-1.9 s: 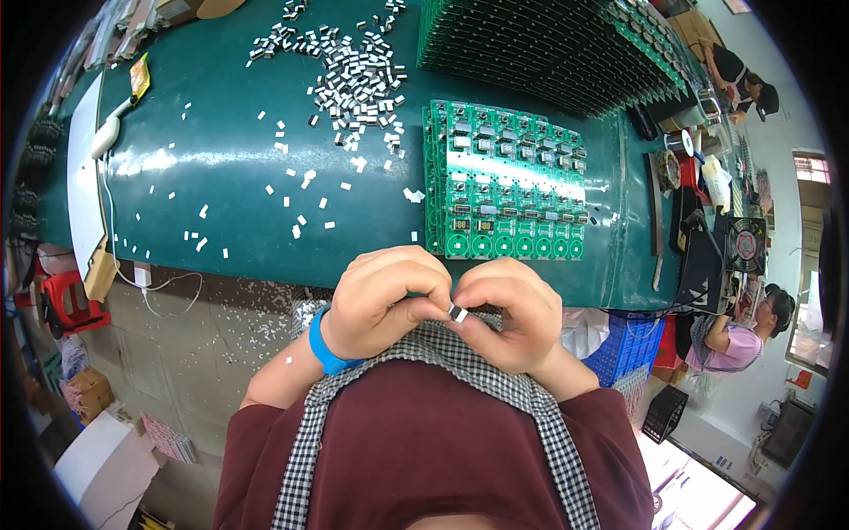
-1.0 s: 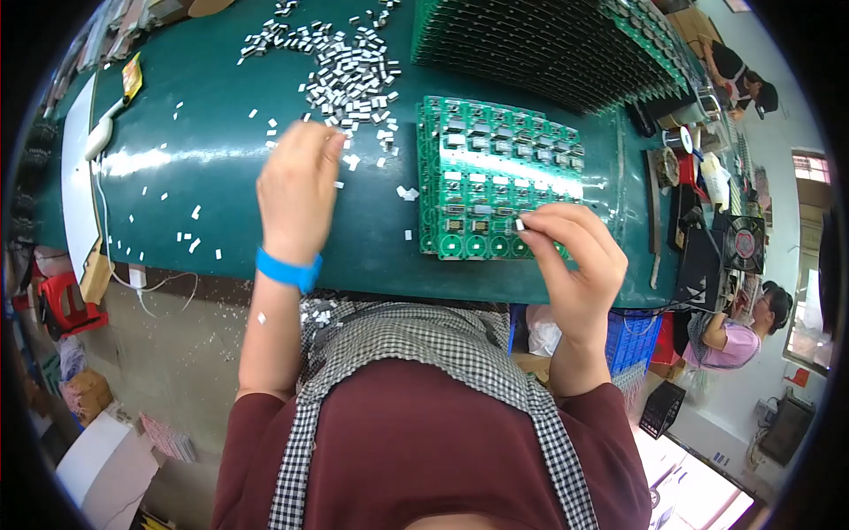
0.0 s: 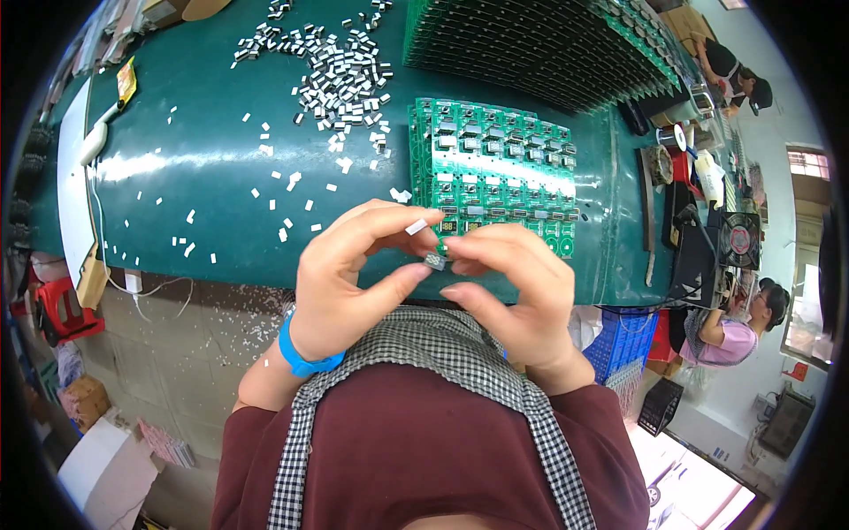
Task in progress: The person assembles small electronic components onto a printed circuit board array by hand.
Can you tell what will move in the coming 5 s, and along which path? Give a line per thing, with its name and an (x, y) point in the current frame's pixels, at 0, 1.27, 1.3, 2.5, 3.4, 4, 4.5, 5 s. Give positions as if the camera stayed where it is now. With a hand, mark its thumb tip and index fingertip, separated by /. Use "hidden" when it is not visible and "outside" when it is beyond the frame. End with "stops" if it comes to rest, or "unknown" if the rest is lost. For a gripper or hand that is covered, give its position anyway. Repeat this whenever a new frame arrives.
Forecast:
small black-and-white display component: (435, 261) (455, 304) (455, 304) (519, 226) hidden hidden (520, 226) (520, 226)
small black-and-white display component: hidden hidden hidden (346, 155) (469, 257) (473, 258) (472, 296) (468, 315)
left hand: (425, 275)/(438, 217) (441, 301)/(447, 281) (440, 301)/(447, 282) (339, 160)/(339, 130) (449, 259)/(462, 194) (448, 273)/(454, 251) (448, 293)/(452, 282) (445, 312)/(454, 298)
right hand: (448, 284)/(451, 245) (448, 307)/(459, 291) (450, 306)/(460, 290) (528, 231)/(529, 222) (481, 270)/(492, 230) (470, 272)/(482, 254) (459, 298)/(477, 275) (450, 320)/(470, 296)

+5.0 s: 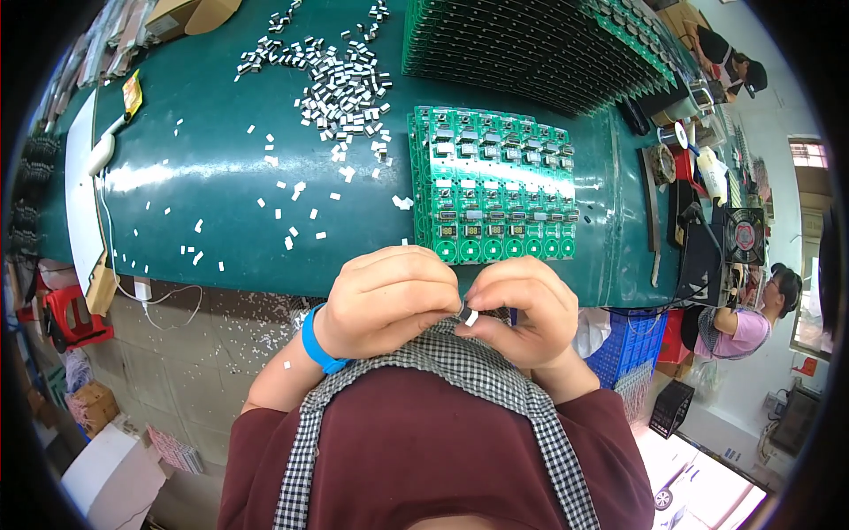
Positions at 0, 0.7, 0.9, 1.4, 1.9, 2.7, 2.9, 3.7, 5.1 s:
small black-and-white display component: (468, 317) (466, 311) (463, 299) (548, 235) (537, 230) stops
small black-and-white display component: hidden hidden hidden hidden hidden (473, 251) (471, 258) (488, 284) (476, 301)
left hand: (447, 315)/(455, 301) (449, 303)/(458, 287) (446, 298)/(454, 285) (388, 177)/(388, 158) (365, 157)/(372, 145) (453, 256)/(465, 230) (455, 265)/(459, 240) (464, 289)/(471, 274) (465, 298)/(462, 288)
right hand: (452, 323)/(471, 299) (458, 317)/(468, 298) (462, 308)/(474, 291) (549, 245)/(558, 229) (546, 241)/(547, 229) (487, 272)/(499, 239) (475, 273)/(485, 248) (485, 295)/(491, 267) (466, 306)/(481, 286)

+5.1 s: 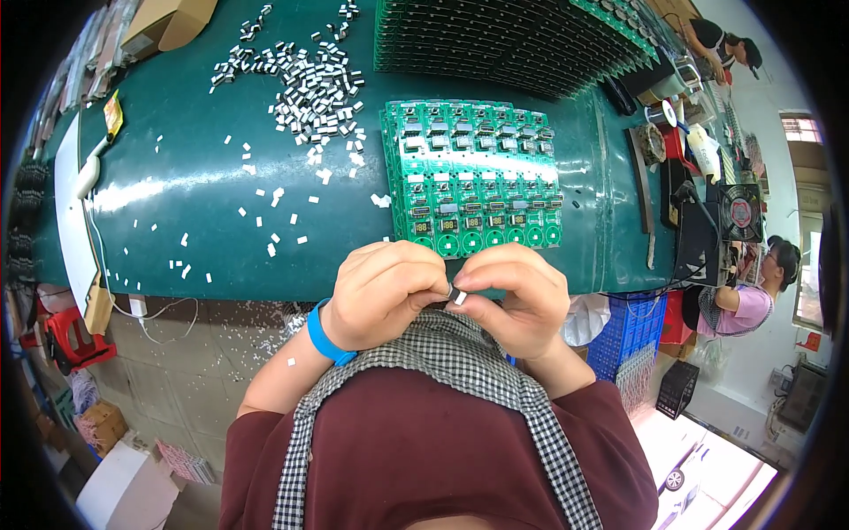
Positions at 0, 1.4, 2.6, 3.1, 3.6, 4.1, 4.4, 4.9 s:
small black-and-white display component: (456, 297) (537, 219) (528, 221) (538, 207) stops
small black-and-white display component: hidden hidden (479, 179) (484, 178) (481, 269) (465, 284) (459, 299) (467, 287)
left hand: (447, 294)/(441, 284) (350, 145)/(350, 133) (473, 183)/(489, 169) (469, 188)/(481, 156) (462, 273)/(466, 255) (455, 289)/(449, 277) (455, 302)/(442, 287) (442, 284)/(465, 265)
right hand: (448, 302)/(461, 281) (545, 223)/(546, 211) (550, 233)/(539, 219) (532, 237)/(549, 201) (476, 279)/(482, 240) (467, 304)/(470, 265) (447, 306)/(462, 282) (466, 291)/(475, 276)

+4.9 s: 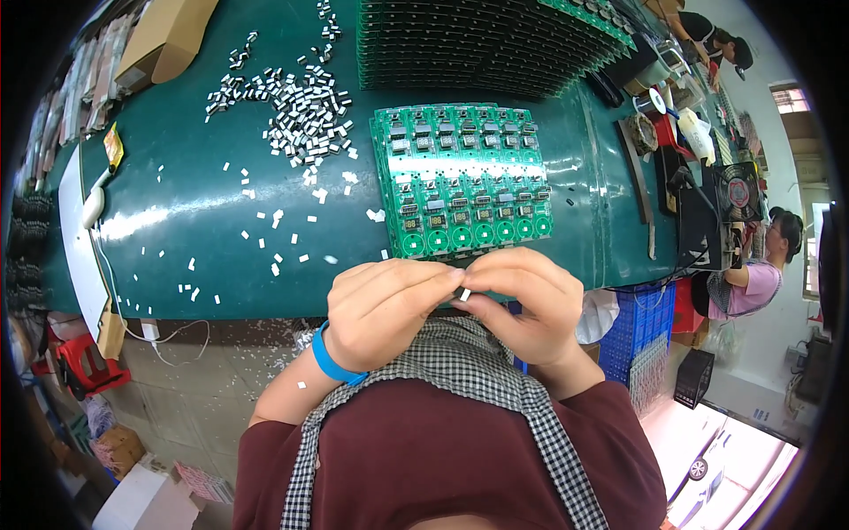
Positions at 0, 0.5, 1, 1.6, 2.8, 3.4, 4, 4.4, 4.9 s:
small black-and-white display component: (462, 293) (556, 203) (539, 208) (536, 206) hidden hidden hidden hidden hidden
short stack of green circuit board panels: (460, 175) (460, 175) (460, 175) (460, 175) (460, 175) (457, 203) (474, 190) (475, 186) (475, 183)
green circuit board panel: hidden hidden hidden hidden (583, 3) (463, 170) (467, 130) (470, 123) (469, 116)
left hand: (438, 291)/(456, 272) (436, 245)/(425, 200) (438, 250)/(453, 176) (444, 248)/(454, 178) (447, 249)/(442, 176) (393, 179)/(376, 163) (451, 241)/(374, 121) (437, 278)/(362, 115) (412, 158)/(388, 96)
right hand: (460, 297)/(467, 281) (563, 213)/(567, 199) (555, 216)/(551, 204) (556, 204)/(553, 189) (636, 22)/(625, 17) (539, 134)/(510, 152) (509, 239)/(561, 144) (505, 242)/(548, 148) (489, 246)/(535, 209)

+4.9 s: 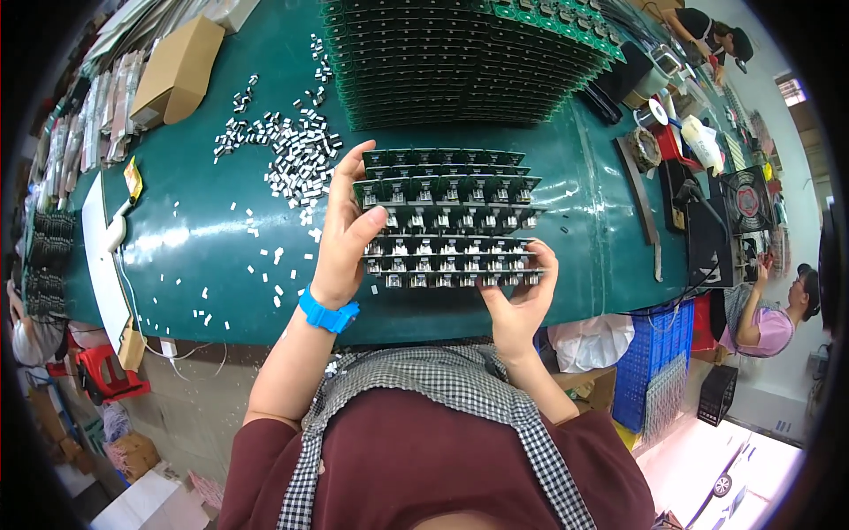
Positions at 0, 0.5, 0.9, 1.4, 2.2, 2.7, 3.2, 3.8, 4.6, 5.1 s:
short stack of green circuit board panels: (450, 223) (450, 239) (448, 241) (448, 238) (443, 233) (444, 241) (443, 241) (448, 243) (447, 245) (446, 251)
green circuit board panel: (444, 155) (445, 174) (441, 153) (442, 162) (443, 171) (443, 188) (440, 190) (444, 186) (446, 187) (441, 195)
left hand: (378, 206)/(366, 142) (355, 200)/(376, 164) (341, 166)/(368, 141) (357, 189)/(379, 152) (316, 224)/(360, 154) (342, 225)/(369, 180) (346, 215)/(379, 188) (349, 216)/(378, 185) (351, 215)/(380, 186) (345, 222)/(373, 186)
right hand: (476, 281)/(522, 242) (475, 286)/(515, 251) (473, 305)/(507, 254) (471, 303)/(516, 249) (472, 303)/(523, 193) (567, 241)/(511, 198) (567, 289)/(539, 281) (536, 304)/(530, 289) (511, 308)/(533, 293) (484, 335)/(540, 234)

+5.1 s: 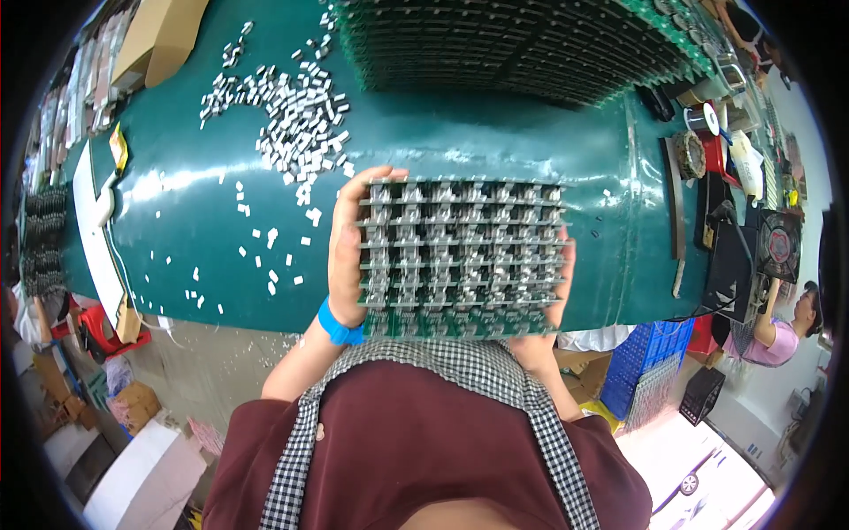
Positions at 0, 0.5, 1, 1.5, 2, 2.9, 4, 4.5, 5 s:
short stack of green circuit board panels: (463, 262) (459, 279) (456, 272) (490, 211) (498, 230) (494, 236) (502, 229) (502, 302) (502, 302)
green circuit board panel: (464, 189) (461, 207) (459, 209) (492, 189) (501, 209) (501, 204) (507, 219) (509, 285) (509, 285)
left hand: (345, 227)/(383, 168) (365, 306)/(368, 196) (386, 303)/(360, 198) (438, 158)/(439, 177) (407, 257)/(401, 199) (431, 251)/(413, 247) (402, 183)/(390, 148) (392, 194)/(392, 183) (418, 296)/(424, 280)
right hand: (491, 349)/(568, 241) (496, 312)/(537, 196) (498, 302)/(535, 195) (556, 168)/(528, 171) (563, 190)/(540, 187) (598, 197)/(561, 190) (602, 224)/(570, 197) (570, 279)/(589, 254) (440, 299)/(450, 293)

